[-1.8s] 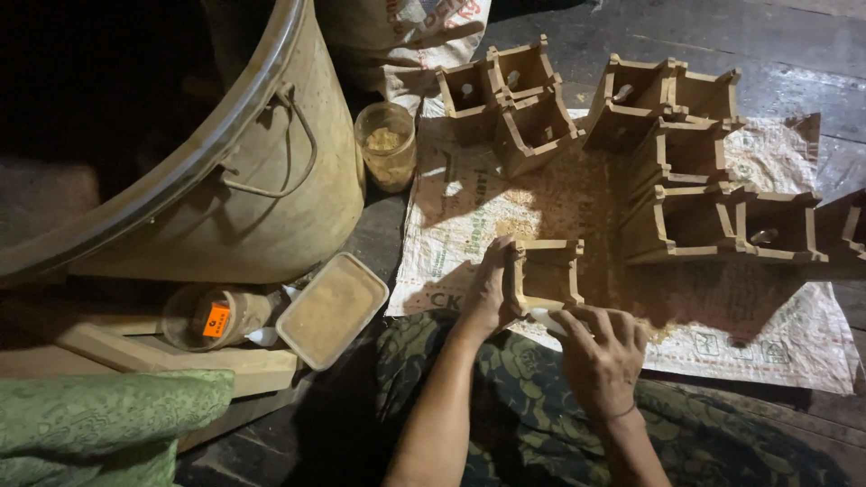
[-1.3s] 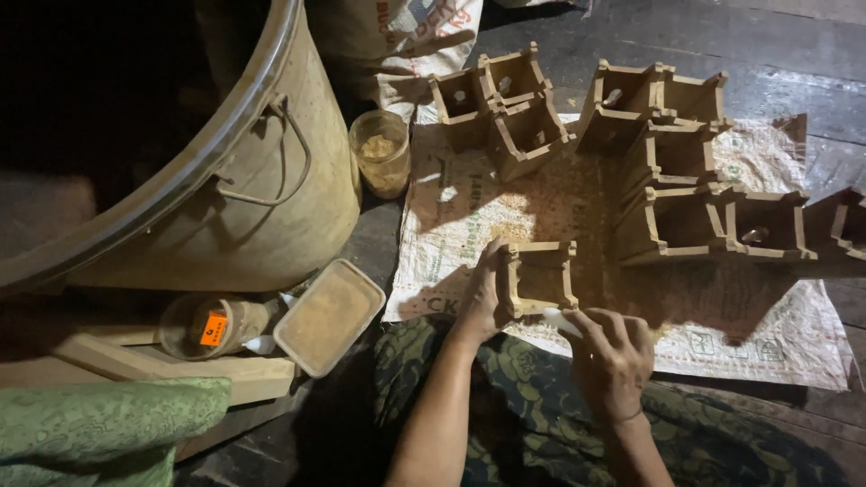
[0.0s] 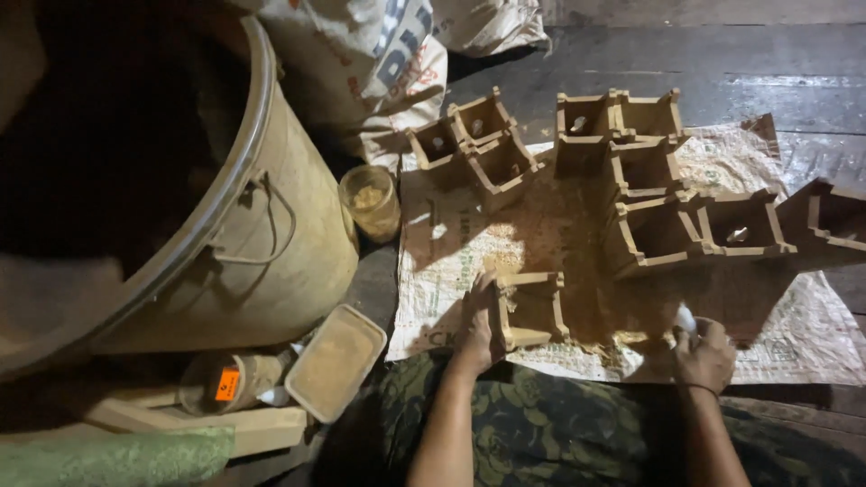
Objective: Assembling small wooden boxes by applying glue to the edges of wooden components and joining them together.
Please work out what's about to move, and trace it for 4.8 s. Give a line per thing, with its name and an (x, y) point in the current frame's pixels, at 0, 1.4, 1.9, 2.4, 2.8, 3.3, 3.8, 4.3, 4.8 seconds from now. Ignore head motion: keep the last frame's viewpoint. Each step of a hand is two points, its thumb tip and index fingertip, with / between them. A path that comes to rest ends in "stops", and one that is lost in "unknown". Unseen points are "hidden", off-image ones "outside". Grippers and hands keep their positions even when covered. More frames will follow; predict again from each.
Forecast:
small tapered wooden box: (529, 311) (543, 317) (543, 321) (538, 319) stops
left hand: (523, 326)/(495, 274) (521, 321)/(510, 280) (531, 336)/(525, 283) (524, 326)/(519, 287) (516, 313)/(513, 283) (540, 343)/(517, 281) (541, 333)/(514, 272) (526, 316)/(508, 266) (508, 328)/(506, 268)
right hand: (683, 331)/(696, 322) (613, 355)/(611, 346) (554, 312)/(555, 312) (557, 293)/(552, 295) (532, 310)/(539, 309) (545, 295)/(547, 298) (585, 299)/(574, 308) (610, 346)/(607, 325) (614, 331)/(605, 319)

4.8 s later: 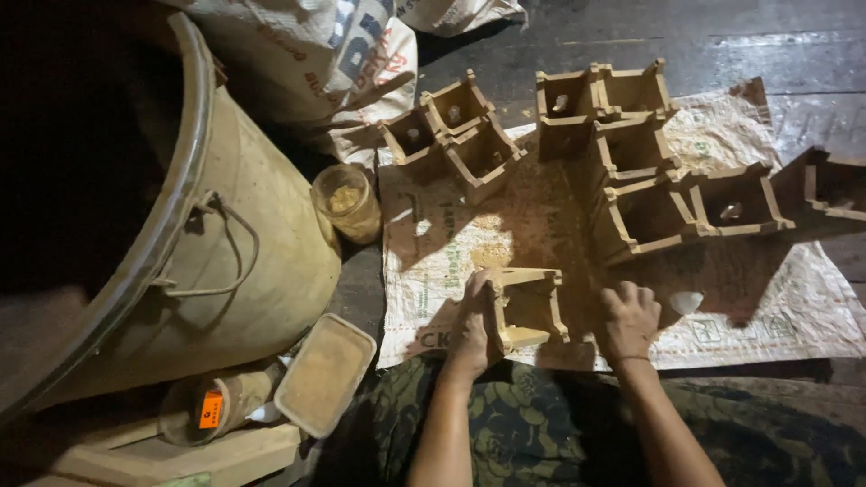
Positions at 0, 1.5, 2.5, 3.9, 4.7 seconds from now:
small tapered wooden box: (525, 308) (520, 305) (517, 300) (477, 282) (473, 285)
white plastic glue bottle: (685, 303) (685, 303) (647, 306) (549, 332) (531, 336)
left hand: (500, 323)/(493, 260) (521, 313)/(502, 267) (502, 331)/(474, 274) (490, 315)/(426, 265) (508, 328)/(512, 323)
right hand: (609, 311)/(600, 299) (509, 262)/(520, 257) (645, 317)/(646, 318) (555, 332)/(540, 319) (528, 346)/(528, 323)

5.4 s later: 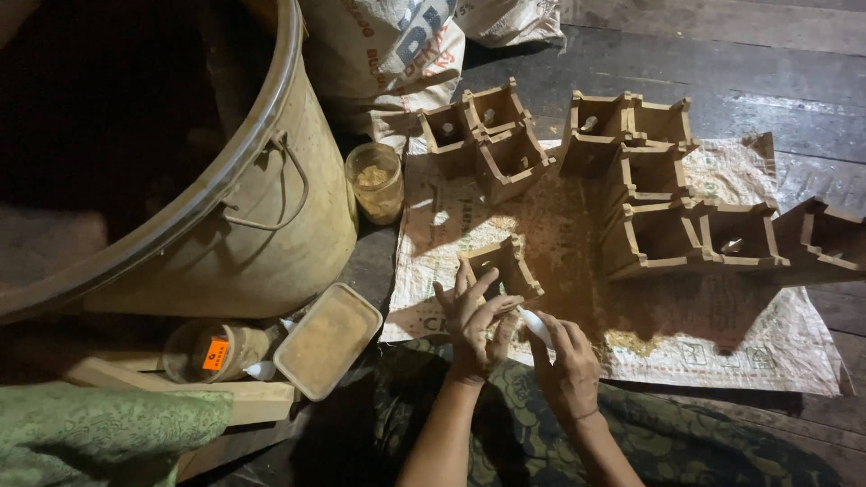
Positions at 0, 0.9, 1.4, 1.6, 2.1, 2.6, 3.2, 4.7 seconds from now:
small tapered wooden box: (502, 273) (495, 278) (523, 292) (550, 303) (554, 320) (557, 318) (552, 317) (530, 294)
white plastic glue bottle: (537, 327) (721, 259) outside (785, 245) (573, 286) (557, 285) (549, 285) (679, 321)
left hand: (507, 319)/(522, 302) (507, 312)/(455, 250) (538, 325)/(491, 262) (518, 268)/(541, 285) (533, 337)/(512, 284) (539, 327)/(525, 279) (555, 343)/(531, 274) (543, 322)/(502, 264)
right hand: (531, 332)/(537, 314) (713, 270)/(715, 270) (862, 228)/outside (774, 256)/(787, 231) (579, 302)/(575, 281) (579, 302)/(565, 282) (565, 295)/(558, 285) (671, 331)/(685, 323)

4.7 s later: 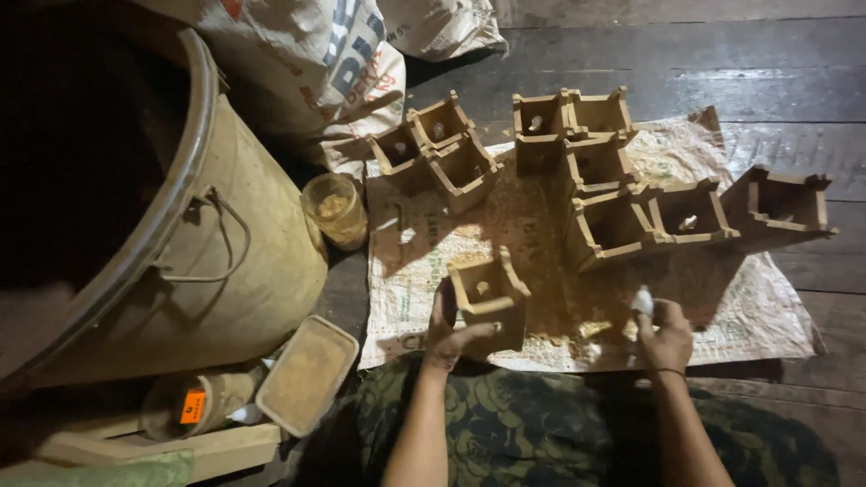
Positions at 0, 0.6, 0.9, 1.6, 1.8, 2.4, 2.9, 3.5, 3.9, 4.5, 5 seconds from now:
small tapered wooden box: (490, 300) (456, 301) (455, 302) (455, 304) (453, 301) (463, 314) (469, 313) (501, 298) (510, 308) (487, 292) (492, 295)
left hand: (503, 328)/(461, 274) (410, 296)/(437, 276) (406, 294)/(443, 277) (408, 298)/(449, 285) (395, 304)/(439, 279) (401, 310)/(446, 272) (426, 297)/(451, 263) (443, 313)/(452, 304) (470, 300)/(476, 308) (463, 298)/(466, 294) (469, 298)/(467, 319)
right hand: (641, 315)/(654, 305) (645, 319)/(659, 301) (644, 335)/(675, 308) (463, 369)/(508, 308) (462, 362)/(513, 303) (495, 369)/(528, 303) (501, 366)/(521, 303) (517, 353)/(546, 288) (543, 342)/(544, 283) (557, 350)/(552, 332) (540, 326)/(541, 330)

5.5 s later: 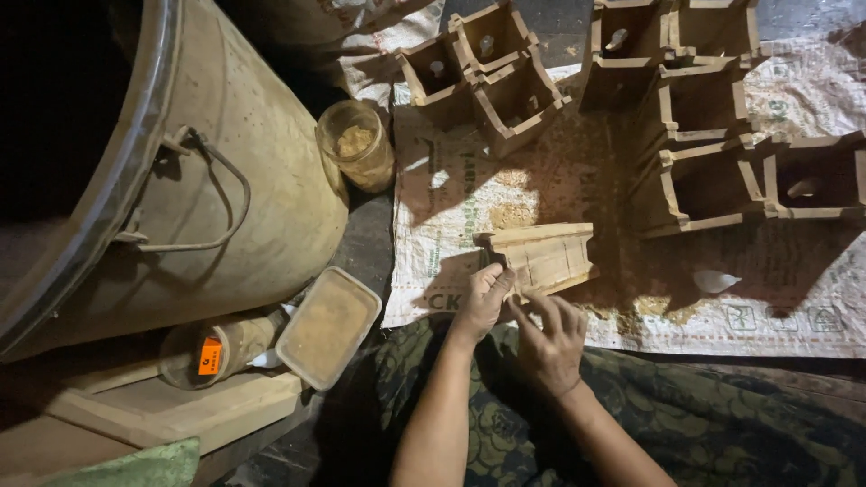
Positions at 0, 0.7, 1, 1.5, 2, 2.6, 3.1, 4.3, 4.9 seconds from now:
small tapered wooden box: (540, 260) (543, 261) (541, 264) (544, 264) (540, 263) (532, 262) (532, 263) (536, 256) (560, 211)
white plastic glue bottle: (714, 281) (714, 281) (714, 281) (718, 290) (575, 319) (525, 321) (515, 320) (722, 302) (744, 297)
left hand: (519, 266)/(511, 291) (518, 272)/(501, 293) (517, 269)/(491, 290) (517, 271)/(493, 287) (511, 270)/(518, 263) (504, 267)/(489, 288) (504, 267)/(486, 289) (514, 265)/(490, 284) (559, 239)/(546, 250)
right hand: (521, 310)/(510, 308) (527, 325)/(506, 309) (671, 311)/(703, 311) (704, 280)/(714, 307) (573, 331)/(582, 309) (535, 319)/(529, 309) (533, 315)/(520, 312) (715, 315)/(729, 298) (735, 305)/(744, 294)

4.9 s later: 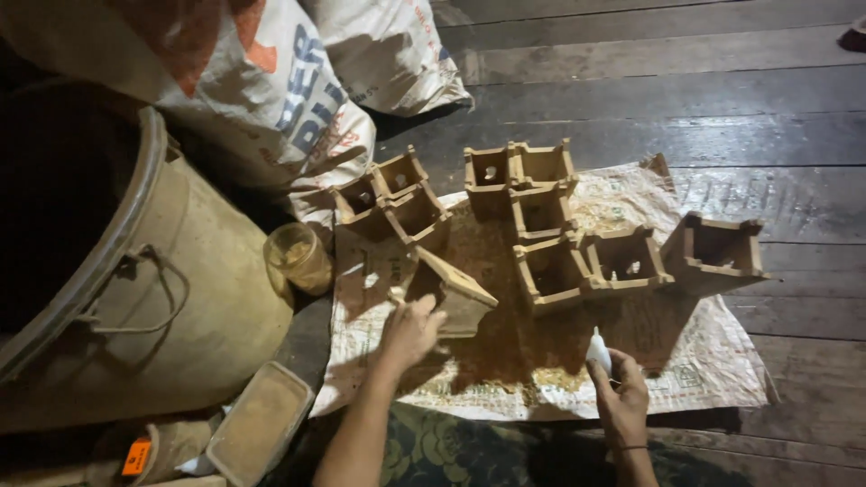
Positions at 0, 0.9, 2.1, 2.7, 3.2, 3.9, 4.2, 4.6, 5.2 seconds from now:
small tapered wooden box: (447, 295) (634, 119) (602, 164) stops
white plastic glue bottle: (598, 354) (595, 352) (586, 352) (583, 352) (579, 356) (572, 361) (568, 363) (567, 361) (565, 357)
small tapered wooden box: (624, 262) (624, 262) (624, 262) (624, 262) (624, 262) (634, 212) (610, 204) stops
small tapered wooden box: (716, 253) (716, 253) (716, 253) (716, 253) (716, 253) (716, 253) (716, 253) (715, 254) (678, 161)
left hand: (440, 315)/(427, 323) (620, 134)/(631, 142) (569, 301)/(560, 254) (606, 251)/(587, 239) (546, 287)/(543, 301) (639, 222)/(627, 246) (602, 236)/(607, 237) (686, 255)/(703, 252) (729, 175)/(717, 119)
right hand: (593, 362)/(602, 353) (587, 359)/(588, 356) (581, 360)/(590, 351) (579, 362)/(589, 350) (575, 367)/(584, 356) (565, 370)/(577, 358) (564, 373)/(575, 359) (560, 385)/(566, 371) (556, 369)/(560, 362)

